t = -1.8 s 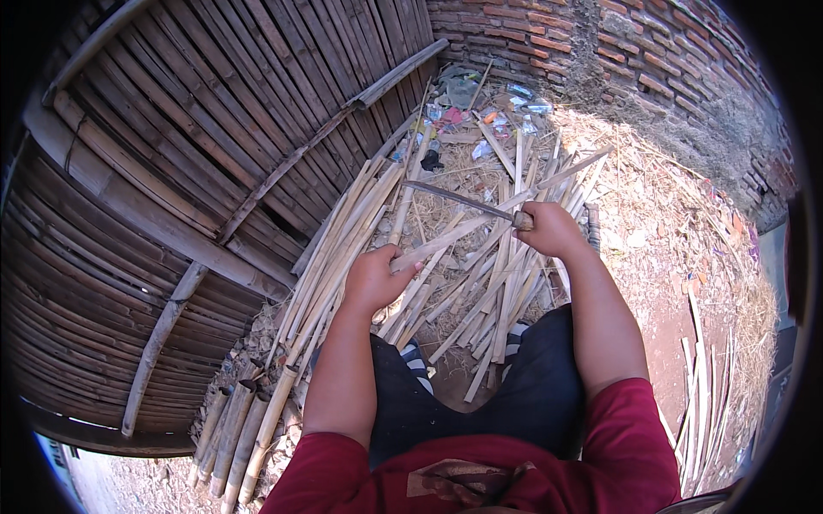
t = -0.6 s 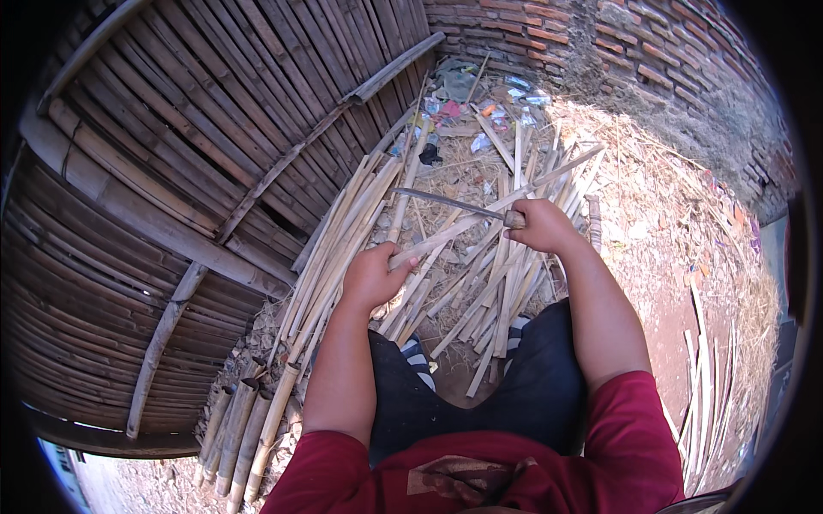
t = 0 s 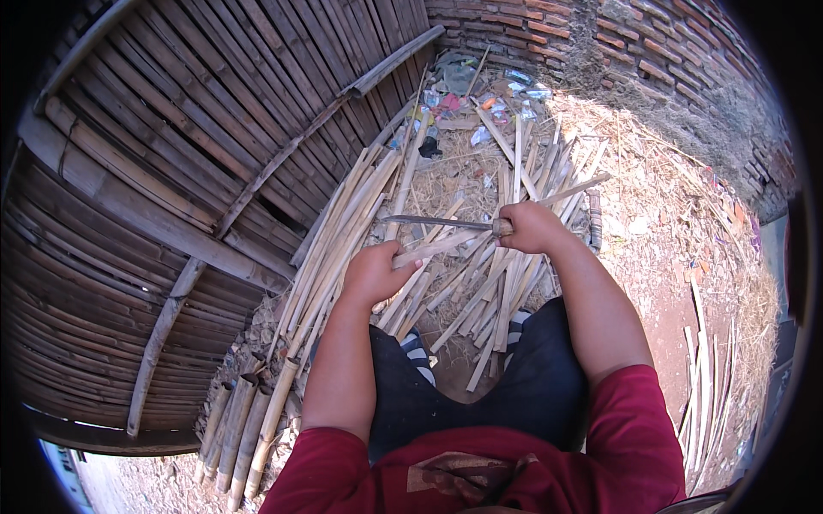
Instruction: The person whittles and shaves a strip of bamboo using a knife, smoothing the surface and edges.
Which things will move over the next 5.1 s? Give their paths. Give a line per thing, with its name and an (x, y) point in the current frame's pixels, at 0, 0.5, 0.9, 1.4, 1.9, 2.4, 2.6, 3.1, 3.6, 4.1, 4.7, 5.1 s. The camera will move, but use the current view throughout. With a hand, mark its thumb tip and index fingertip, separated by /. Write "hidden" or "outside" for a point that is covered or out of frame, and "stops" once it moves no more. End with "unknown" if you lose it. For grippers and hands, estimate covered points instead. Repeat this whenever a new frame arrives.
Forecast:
machete with wooden handle: (455, 224) (454, 226) (458, 216) (450, 217) (452, 210) (473, 179) (443, 216) (450, 202) (454, 209) (445, 210) (448, 222) (447, 226)
long flat bamboo strip: (494, 225) (492, 229) (496, 206) (495, 201) (496, 182) (496, 173) (490, 175) (498, 167) (499, 163) (491, 157) (496, 167) (493, 171)
left hand: (420, 265)/(399, 261) (421, 267)/(400, 262) (418, 261)/(395, 256) (413, 256)/(390, 254) (408, 252)/(386, 250) (411, 248)/(389, 247) (405, 249)/(384, 248) (412, 248)/(392, 249) (423, 244)/(401, 245) (417, 247)/(398, 247) stops
right hand: (503, 246)/(507, 227) (502, 247)/(507, 228) (511, 233)/(515, 216) (508, 231)/(510, 215) (507, 231)/(511, 217) (518, 217)/(523, 204) (500, 229)/(502, 214) (502, 230)/(507, 217) (509, 233)/(511, 217) (499, 235)/(499, 218) (502, 239)/(503, 227) (498, 241)/(501, 229)

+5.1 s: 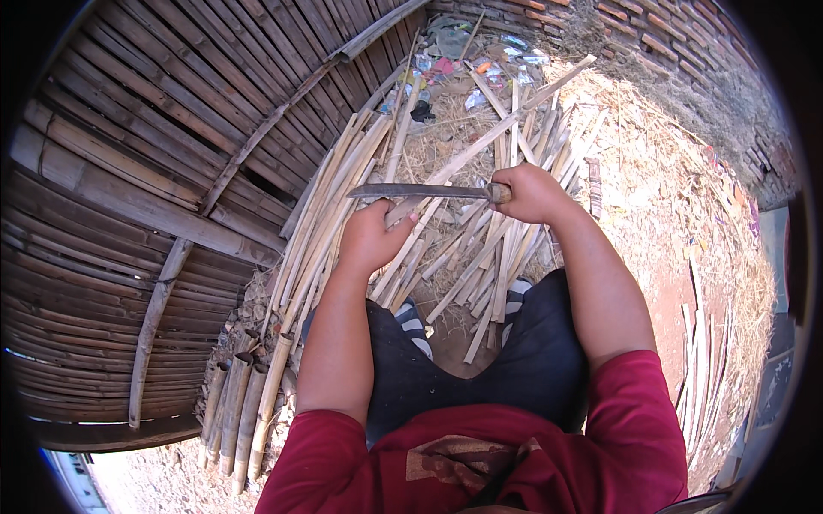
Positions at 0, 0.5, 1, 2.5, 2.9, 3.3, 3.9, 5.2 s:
machete with wooden handle: (442, 191) (441, 197) (441, 202) (445, 184) (446, 183) (442, 174) (434, 175) (449, 175)
long flat bamboo strip: (491, 134) (489, 146) (486, 156) (481, 125) (483, 124) (468, 111) (466, 101) (485, 105)
left hand: (416, 218)/(393, 216) (415, 223)/(391, 222) (417, 229)/(393, 227) (414, 212)/(391, 207) (414, 211)/(389, 195) (391, 199)/(390, 205) (375, 202)/(376, 204) (390, 203)/(387, 210)

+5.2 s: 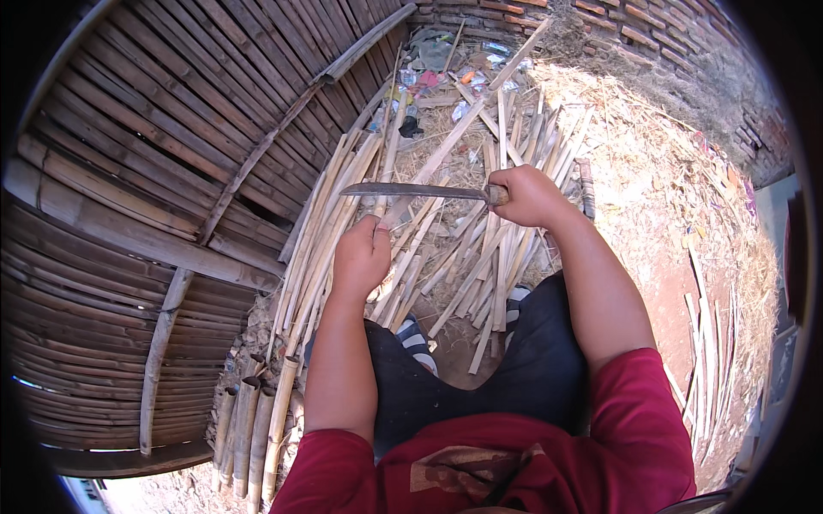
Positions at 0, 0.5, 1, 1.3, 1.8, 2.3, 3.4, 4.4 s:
machete with wooden handle: (437, 191) (444, 170) (425, 199) (497, 148) (432, 196) (435, 201) (439, 210) (466, 253)
long flat bamboo strip: (467, 118) (465, 121) (479, 139) (477, 141) (486, 139) (489, 151) (484, 170) (478, 259)
left hand: (381, 224)/(379, 231) (380, 227)/(376, 236) (380, 231)/(377, 238) (381, 229)/(376, 237) (383, 232)/(378, 238) (389, 236)/(380, 243) (402, 250)/(387, 247) (424, 269)/(407, 263)
right hand: (498, 209)/(493, 194) (502, 201)/(497, 179) (485, 212)/(484, 194) (518, 185)/(520, 168) (490, 219)/(485, 198) (493, 218)/(490, 199) (491, 227)/(487, 204) (476, 260)/(488, 239)

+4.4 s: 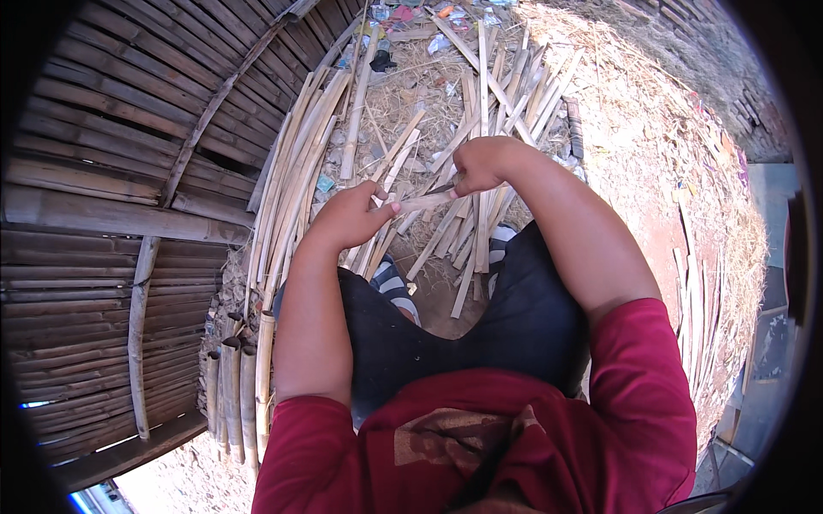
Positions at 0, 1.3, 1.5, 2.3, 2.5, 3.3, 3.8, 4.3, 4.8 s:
machete with wooden handle: (444, 188) (422, 85) (397, 142) (388, 135) (422, 100) (416, 167) (406, 195) (392, 135) (376, 192)
long flat bamboo strip: (458, 194) (474, 73) (483, 87) (467, 67) (459, 70) (435, 115) (423, 147) (399, 149) (414, 160)
left hand: (397, 207)/(378, 201) (355, 165)/(334, 173) (356, 168)/(338, 170) (360, 167)/(339, 176) (360, 168)/(338, 177) (346, 278)/(324, 295) (344, 321)/(341, 334) (332, 331)/(331, 342) (331, 321)/(331, 336)
right hand: (456, 196)/(468, 173) (488, 120)/(487, 101) (470, 144)/(466, 126) (462, 148)/(456, 126) (484, 136)/(485, 116) (495, 185)/(495, 161) (479, 205)/(475, 180) (458, 172)/(460, 146) (452, 195)/(444, 178)

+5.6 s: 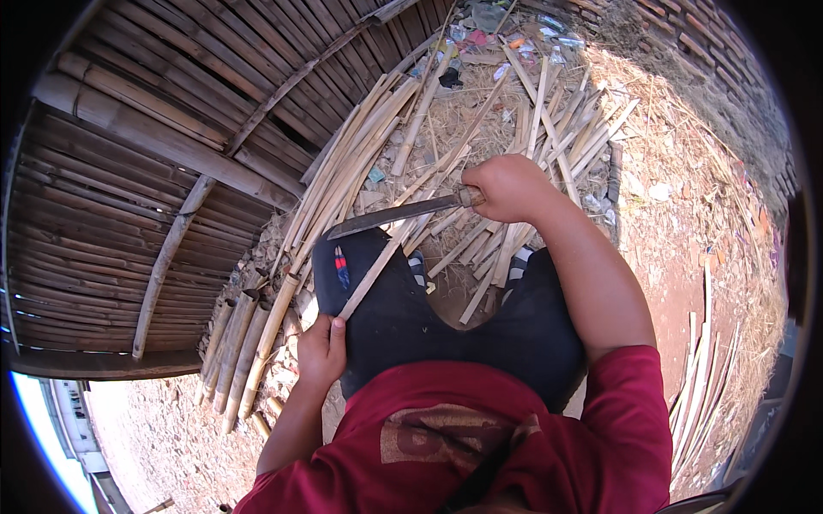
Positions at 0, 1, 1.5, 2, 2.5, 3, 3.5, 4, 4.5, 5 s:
machete with wooden handle: (419, 208) (459, 136) (456, 137) (467, 140) (410, 84) (424, 115) (423, 151) (423, 166) (431, 173) (458, 76)
long flat bamboo strip: (435, 188) (398, 167) (382, 161) (363, 135) (350, 140) (355, 142) (361, 142) (371, 142) (378, 142) (362, 120)
left hand: (339, 317)/(337, 330) (315, 227)/(313, 205) (302, 130)/(306, 134) (258, 114)/(300, 100) (248, 123)/(284, 122) (251, 120)/(284, 122) (254, 120)/(284, 122) (272, 115)/(298, 121) (284, 112)/(310, 118) (214, 148)/(242, 140)
right hand: (480, 207)/(482, 189) (511, 167)/(516, 144) (506, 168)/(517, 150) (488, 174)/(507, 172) (409, 139)/(428, 135) (421, 167)/(435, 163) (424, 196)/(437, 189) (425, 205)/(438, 198) (434, 212)/(444, 206) (441, 130)/(449, 129)

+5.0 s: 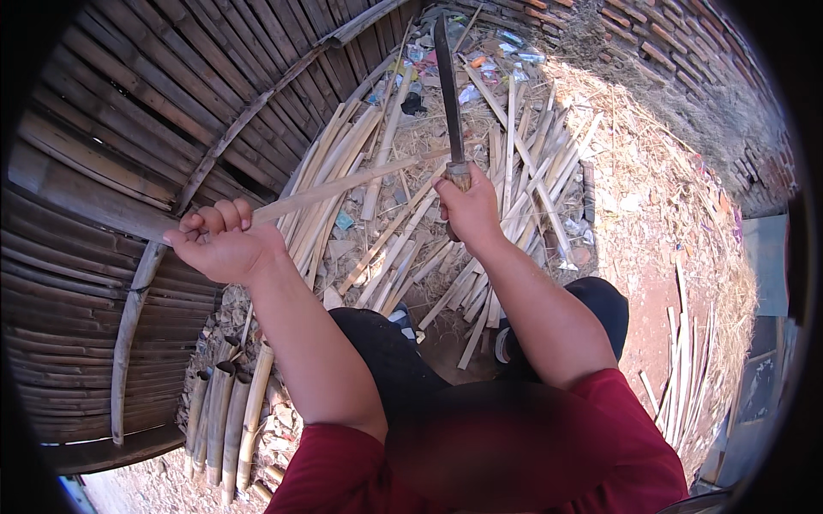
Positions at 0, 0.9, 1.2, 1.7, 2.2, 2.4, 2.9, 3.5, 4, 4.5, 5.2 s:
machete with wooden handle: (453, 116) (599, 95) (628, 102) (599, 89) (602, 95) (600, 92) (633, 107) (676, 137) (677, 145) (637, 177) (594, 146)
long flat bamboo strip: (354, 181) (444, 148) (449, 151) (443, 156) (440, 148) (441, 144) (418, 164) (520, 193) (495, 229) stops
left hand: (164, 233)/(200, 218) (180, 224)/(200, 218) (172, 226)/(196, 216) (163, 233)/(188, 224) (179, 224)/(199, 217) (188, 216)/(204, 213) (182, 222)/(199, 222) (503, 245)/(487, 232) (400, 179)/(391, 152) (347, 347)/(333, 338) (399, 372)/(389, 366)
right hand: (436, 182)/(441, 177) (557, 143)/(561, 147) (564, 139)/(573, 150) (554, 142)/(559, 150) (559, 143)/(561, 141) (557, 145)/(561, 134) (584, 138)/(587, 129) (629, 142)/(628, 140) (639, 143)/(640, 149) (622, 158)/(619, 162) (573, 138)/(574, 144)

